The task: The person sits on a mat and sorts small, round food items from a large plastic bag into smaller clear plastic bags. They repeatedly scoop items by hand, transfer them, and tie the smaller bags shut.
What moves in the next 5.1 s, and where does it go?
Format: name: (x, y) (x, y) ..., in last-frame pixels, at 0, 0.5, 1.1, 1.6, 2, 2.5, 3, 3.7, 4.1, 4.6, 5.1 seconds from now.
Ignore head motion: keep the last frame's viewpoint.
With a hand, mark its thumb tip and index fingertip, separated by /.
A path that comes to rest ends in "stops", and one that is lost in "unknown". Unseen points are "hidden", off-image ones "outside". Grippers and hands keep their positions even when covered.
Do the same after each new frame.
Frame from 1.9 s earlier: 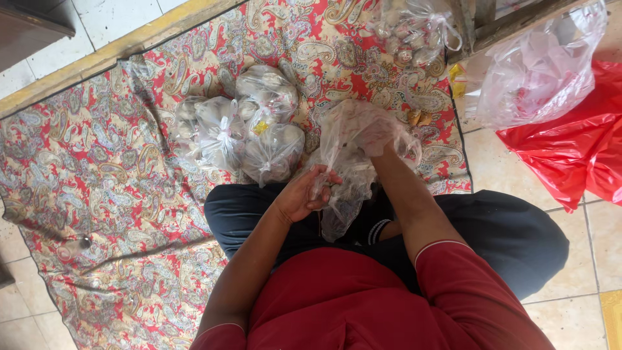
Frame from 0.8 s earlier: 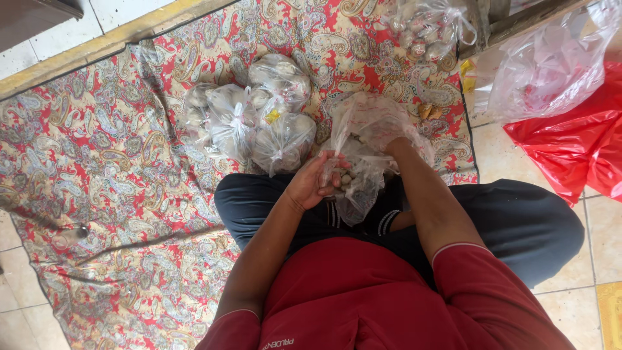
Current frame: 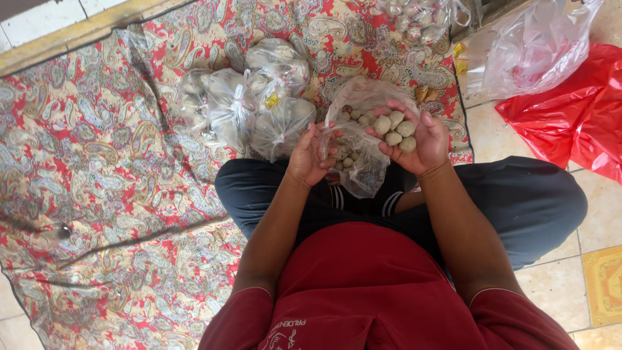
large clear plastic bag with red print: (371, 103) (384, 111) (387, 112) (389, 113) (393, 108) (404, 99) (401, 101) (396, 104) (394, 105) (405, 103) (400, 101)
small clear plastic bag of food balls: (358, 160) (357, 169) (360, 172) (360, 170) (366, 166) (370, 151) (371, 155) (368, 161) (366, 160) (370, 156) (369, 154)
handful of round food balls: (396, 131) (363, 152) (364, 155) (353, 155) hidden hidden hidden hidden hidden hidden hidden
left hand: (309, 124)/(331, 125) (312, 120)/(338, 119) (319, 123)/(345, 123) (318, 121)/(345, 120) (328, 126)/(352, 128) (344, 137)/(362, 140) (342, 133)/(359, 137) (337, 132)/(356, 135) stops
right hand: (427, 112)/(389, 103) (382, 124)/(352, 137) (376, 126)/(350, 140) (360, 137)/(344, 139) (373, 124)/(369, 120) (386, 106)/(386, 103) (385, 114)/(385, 113) (388, 104)/(378, 113) (371, 124)/(371, 112) (369, 117)/(377, 106) (368, 112)/(372, 101)

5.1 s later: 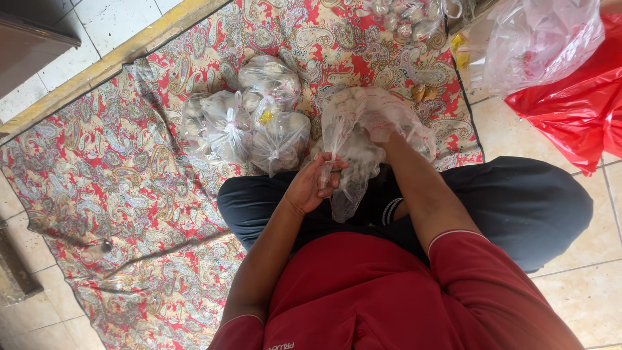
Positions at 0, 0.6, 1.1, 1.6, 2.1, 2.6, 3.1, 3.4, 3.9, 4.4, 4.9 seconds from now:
large clear plastic bag with red print: (379, 117) (368, 131) (372, 137) (374, 133) (373, 127) (385, 122) (383, 119) (381, 120) (368, 121) (373, 120) (366, 120)
small clear plastic bag of food balls: (352, 173) (350, 183) (348, 191) (346, 189) (353, 180) (356, 178) (357, 171) (357, 172) (353, 176) (353, 172) (349, 176)
handful of round food balls: hidden (366, 167) (352, 174) (348, 172) hidden hidden hidden hidden hidden hidden hidden
left hand: (317, 154)/(335, 159) (301, 144)/(324, 146) (302, 146)/(329, 143) (307, 146)/(333, 143) (316, 147)/(338, 150) (325, 151)/(342, 153) (323, 150)/(337, 152) (322, 150)/(337, 152) (328, 151)/(345, 155) (326, 149)/(344, 153) (338, 150)/(341, 151)
right hand: (359, 121)/(363, 109) (366, 143)/(350, 156) (355, 154)/(338, 164) (349, 153)/(335, 159) (384, 135)/(371, 124) (357, 120)/(362, 107) (352, 117)/(354, 106) (355, 116)/(356, 105) (370, 117)/(370, 107) (368, 121)/(367, 112) (359, 136)/(356, 127)

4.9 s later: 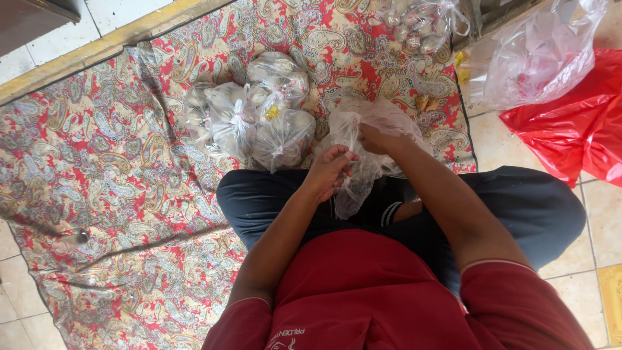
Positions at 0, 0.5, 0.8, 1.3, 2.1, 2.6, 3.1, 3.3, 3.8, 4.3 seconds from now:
large clear plastic bag with red print: (377, 124) (385, 130) (389, 135) (394, 138) (400, 128) (398, 125) (392, 122) (391, 125) (389, 130) (386, 127)
handful of round food balls: hidden (396, 158) (385, 167) (356, 169) hidden hidden hidden hidden hidden hidden
left hand: (348, 151)/(350, 152) (335, 144)/(343, 149) (328, 141)/(346, 145) (323, 141)/(346, 144) (339, 140)/(352, 142) (337, 143)/(341, 142) (341, 147)/(344, 146) (342, 149)/(345, 149) (347, 154)/(346, 153) (342, 145)/(344, 146)
right hand: (366, 141)/(363, 132) (412, 154)/(391, 135) (400, 163)/(374, 147) (359, 178)/(350, 159) (365, 126)/(358, 120) (381, 127)/(374, 118) (375, 128)/(369, 119) (371, 129)/(365, 120) (368, 134)/(362, 124) (397, 137)/(386, 126)

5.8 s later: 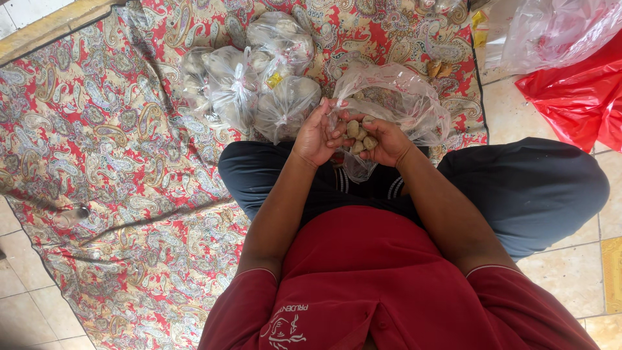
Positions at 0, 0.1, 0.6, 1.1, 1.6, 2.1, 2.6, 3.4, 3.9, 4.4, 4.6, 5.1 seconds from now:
large clear plastic bag with red print: (394, 99) (394, 99) (394, 97) (394, 84) (396, 89) (387, 88) (398, 93) (406, 102) (393, 106) (405, 99) (402, 98) (465, 64)
small clear plastic bag of food balls: (355, 156) (355, 156) (354, 155) (358, 141) (365, 141) (370, 129) (364, 126) (350, 144) (346, 138) (349, 137) (342, 136) (349, 136)
left hand: (322, 99)/(343, 104) (320, 99)/(341, 103) (318, 100)/(339, 104) (322, 110)/(341, 112) (351, 124)/(363, 126) (356, 121)/(366, 124) (362, 133)/(370, 133) (349, 177)/(348, 162) (352, 164)/(353, 155) (328, 144)/(327, 129) (326, 136)/(325, 119) (318, 125)/(326, 111)
right hand: (367, 122)/(347, 119) (371, 119)/(353, 116) (350, 135)/(345, 124) (379, 107)/(374, 103) (353, 82)/(351, 78) (347, 77)/(347, 73) (353, 84)/(355, 77) (371, 115)/(379, 108) (364, 122)/(365, 113) (381, 107)/(376, 98) (405, 95)/(397, 87) (424, 151)/(410, 141)

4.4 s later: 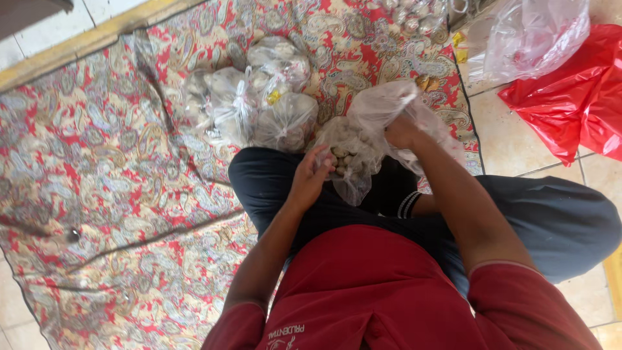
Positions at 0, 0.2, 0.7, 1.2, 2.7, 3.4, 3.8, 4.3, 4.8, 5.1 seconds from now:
large clear plastic bag with red print: (401, 119) (399, 119) (462, 86) stops
small clear plastic bag of food balls: (350, 156) (343, 155) (350, 154) (341, 153) (346, 148) (363, 146) (368, 142) (346, 142) (358, 137) (353, 142)
handful of round food balls: hidden hidden (436, 160) (343, 147) hidden hidden hidden hidden hidden hidden
left hand: (330, 162)/(328, 147) (328, 155)/(326, 138) (320, 144)/(327, 130) (324, 148)/(327, 136) (323, 167)/(318, 148) (347, 128)/(349, 116) (339, 141)/(342, 119) (359, 160)/(365, 150) (363, 150)/(371, 140) (340, 125)/(346, 121)
right hand: (379, 127)/(374, 118) (402, 115)/(394, 108) (422, 169)/(409, 159) (357, 154)/(355, 140) (413, 141)/(417, 132) (392, 181)/(390, 166) (410, 130)/(411, 123) (371, 135)/(358, 120) (391, 129)/(379, 119) (375, 145)/(364, 142)

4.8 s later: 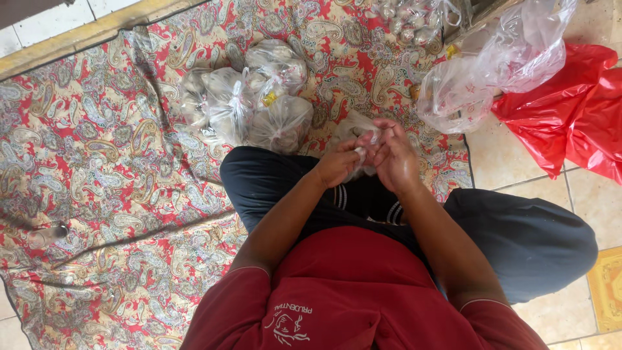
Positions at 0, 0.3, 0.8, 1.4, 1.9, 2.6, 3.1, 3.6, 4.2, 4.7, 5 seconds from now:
small clear plastic bag of food balls: (358, 141) (353, 145) (347, 138) (350, 139) (346, 140) (344, 145) (348, 147) (342, 147) (342, 149) (337, 145) (353, 142)
left hand: (361, 154)/(370, 145) (341, 128)/(347, 125) (345, 151)/(353, 140) (338, 138)/(334, 136) (335, 150)/(329, 149) (328, 147)/(333, 138) (344, 144)/(342, 139) (339, 171)/(334, 159) (314, 140)/(319, 135) (324, 151)/(330, 147) (324, 163)/(325, 161)
right hand: (390, 134)/(379, 124) (375, 148)/(363, 145) (349, 157)/(346, 152) (365, 152)/(366, 146) (363, 164)/(365, 142) (358, 155)/(358, 145) (383, 145)/(382, 138) (379, 133)/(386, 133) (379, 154)/(382, 151) (336, 156)/(339, 152) (415, 114)/(423, 101)

